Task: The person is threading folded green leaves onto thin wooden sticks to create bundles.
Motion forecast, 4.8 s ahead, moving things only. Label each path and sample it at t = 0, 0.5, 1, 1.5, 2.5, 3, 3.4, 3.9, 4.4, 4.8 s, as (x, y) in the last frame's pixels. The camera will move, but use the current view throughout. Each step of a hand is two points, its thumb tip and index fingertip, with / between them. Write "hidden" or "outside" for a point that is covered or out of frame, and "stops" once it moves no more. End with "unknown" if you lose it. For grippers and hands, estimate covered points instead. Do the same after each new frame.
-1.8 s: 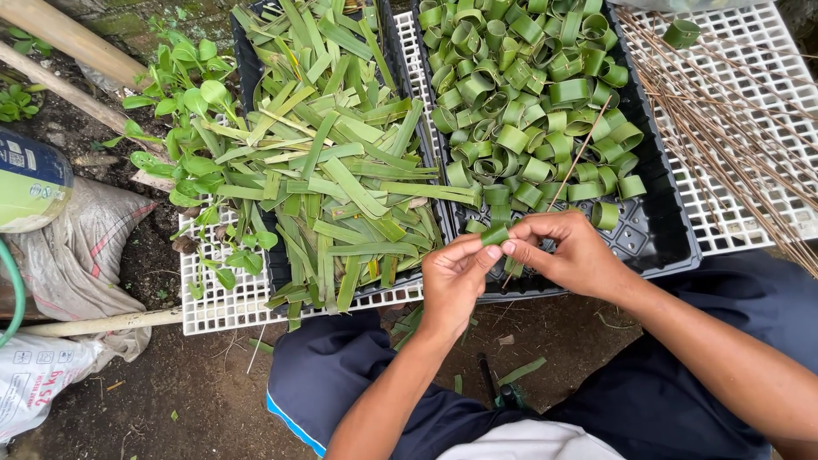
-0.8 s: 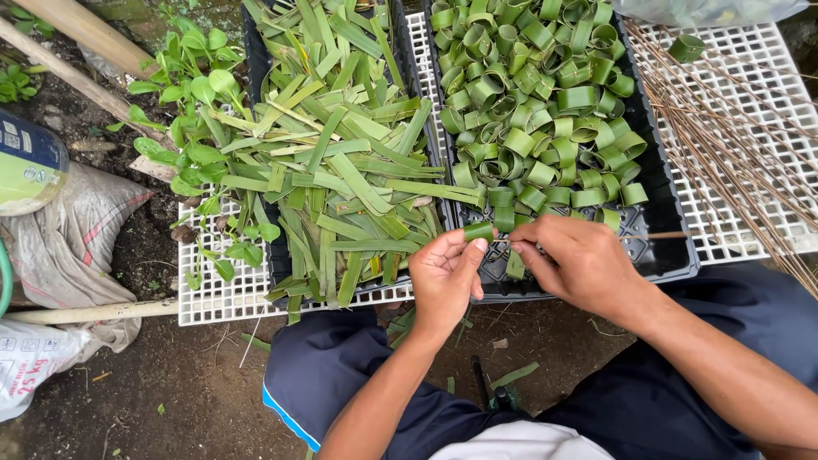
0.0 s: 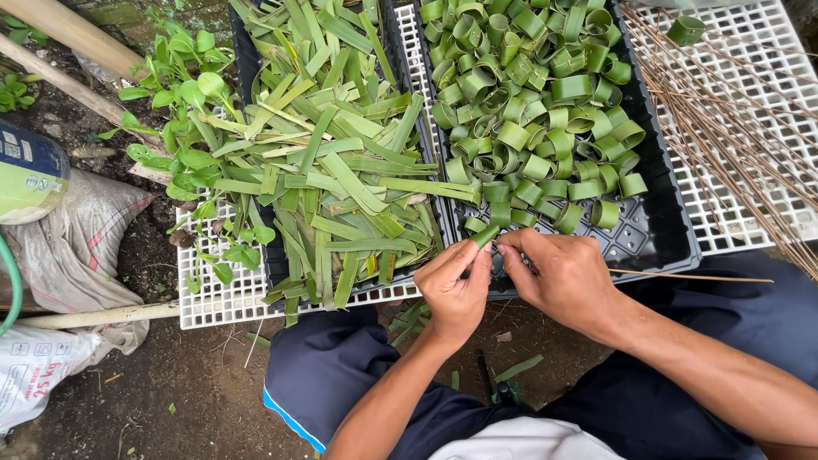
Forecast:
rolled green leaf ring: (484, 236) (484, 236) (486, 227) (492, 229) (497, 244) (502, 240) stops
thin wooden stick: (633, 272) (630, 270) (619, 226) (617, 220) (606, 214) (617, 221) (621, 223) (614, 214) (618, 220) (616, 220)
left hand: (483, 243)/(489, 228) (482, 242)/(487, 226) (481, 243)/(482, 219) (489, 244)/(484, 220) (486, 257)/(492, 247) (489, 253)/(497, 242) (491, 255)/(502, 244) (492, 255)/(501, 244) stops
right hand: (510, 245)/(508, 250) (513, 243)/(505, 245) (508, 233)/(503, 236) (509, 238)/(509, 231) (513, 247)/(512, 251) (527, 241)/(517, 244) (528, 245)/(526, 253) (528, 243)/(526, 249) (525, 246)/(527, 256) (523, 243)/(522, 247)

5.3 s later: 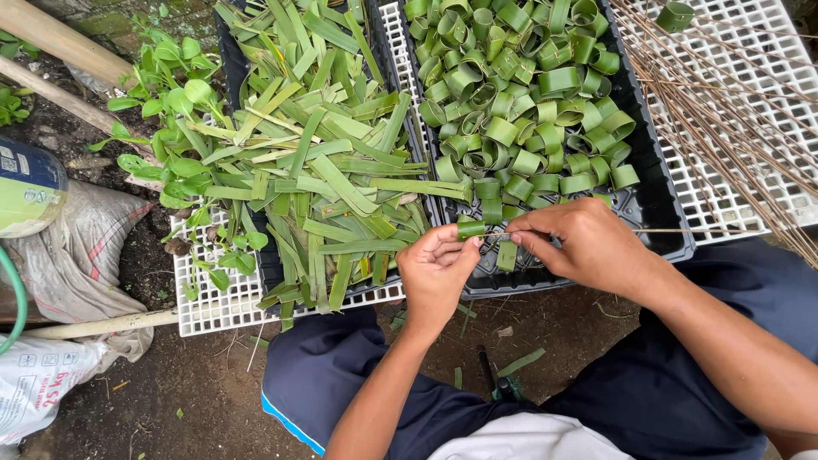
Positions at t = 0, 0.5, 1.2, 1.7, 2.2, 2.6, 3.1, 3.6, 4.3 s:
rolled green leaf ring: (472, 230) (444, 215) (471, 265) (519, 265) (509, 247) (486, 260) stops
thin wooden stick: (613, 231) (580, 239) (567, 235) (595, 216) (589, 218) (534, 211) (485, 122) stops
left hand: (477, 242)/(472, 226) (442, 225)/(441, 213) (468, 279)/(472, 269) (511, 280)/(517, 273) (504, 265)/(510, 257) (451, 236)/(461, 229) (396, 152)/(385, 109) (353, 121)/(351, 120) (350, 124)/(337, 112)
right hand: (526, 235)/(515, 237) (514, 246)/(500, 239) (544, 254)/(519, 260) (563, 228)/(548, 220) (559, 233)/(546, 224) (559, 216)/(539, 208) (507, 200)/(501, 200) (529, 209)/(513, 201) (533, 215)/(525, 211)

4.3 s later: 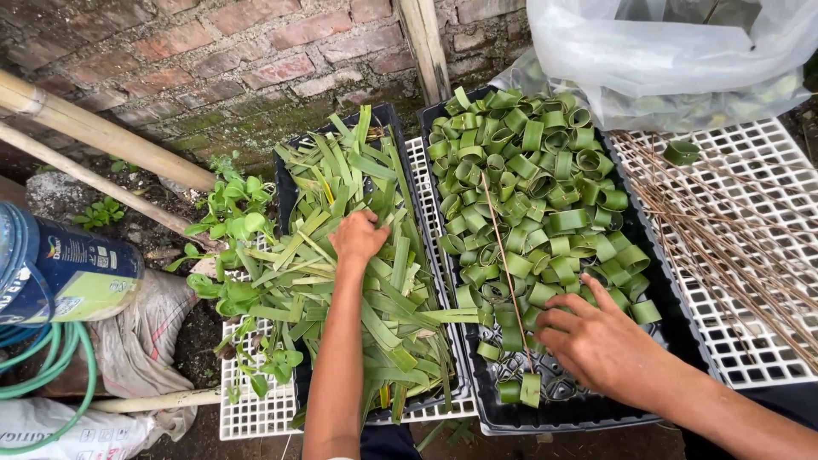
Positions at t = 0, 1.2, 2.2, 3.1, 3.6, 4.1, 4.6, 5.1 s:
flat green leaf strip: hidden (374, 293) (391, 295) (490, 441) (387, 357) (361, 403) stops
wide green leaf strip: hidden hidden (374, 262) (374, 262) (379, 261) (452, 298) (482, 350) (474, 340)
left hand: (384, 232)/(373, 220) (362, 257)/(354, 240) (401, 276)/(398, 269) (512, 360)/(514, 356) (387, 293)/(387, 278) (460, 333)/(466, 341) (476, 320)/(474, 313) (477, 322)/(469, 305)
right hand: (553, 352)/(546, 345) (539, 350)/(539, 348) (531, 357)/(530, 355) (517, 333)/(508, 328) (513, 349)/(496, 333) (507, 340)/(492, 312) (505, 362)/(492, 329) (503, 367)/(488, 365)

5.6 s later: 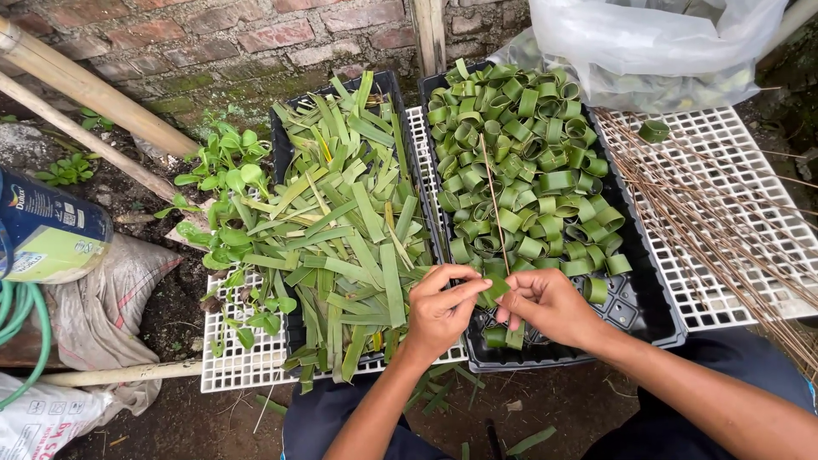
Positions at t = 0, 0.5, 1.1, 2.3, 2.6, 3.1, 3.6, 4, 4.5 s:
thin wooden stick: (497, 215) (497, 215) (497, 215) (595, 288) (603, 294) (611, 315) (599, 324) (602, 316) (596, 322)
wide green leaf strip: (493, 287) (488, 287) (486, 270) (478, 272) (483, 272) (490, 279) stops
right hand: (500, 297)/(497, 310) (505, 297)/(492, 306) (504, 285)/(498, 285) (512, 279)/(504, 281) (509, 285)/(502, 285) (511, 292)/(504, 296) (509, 290)/(498, 292) stops

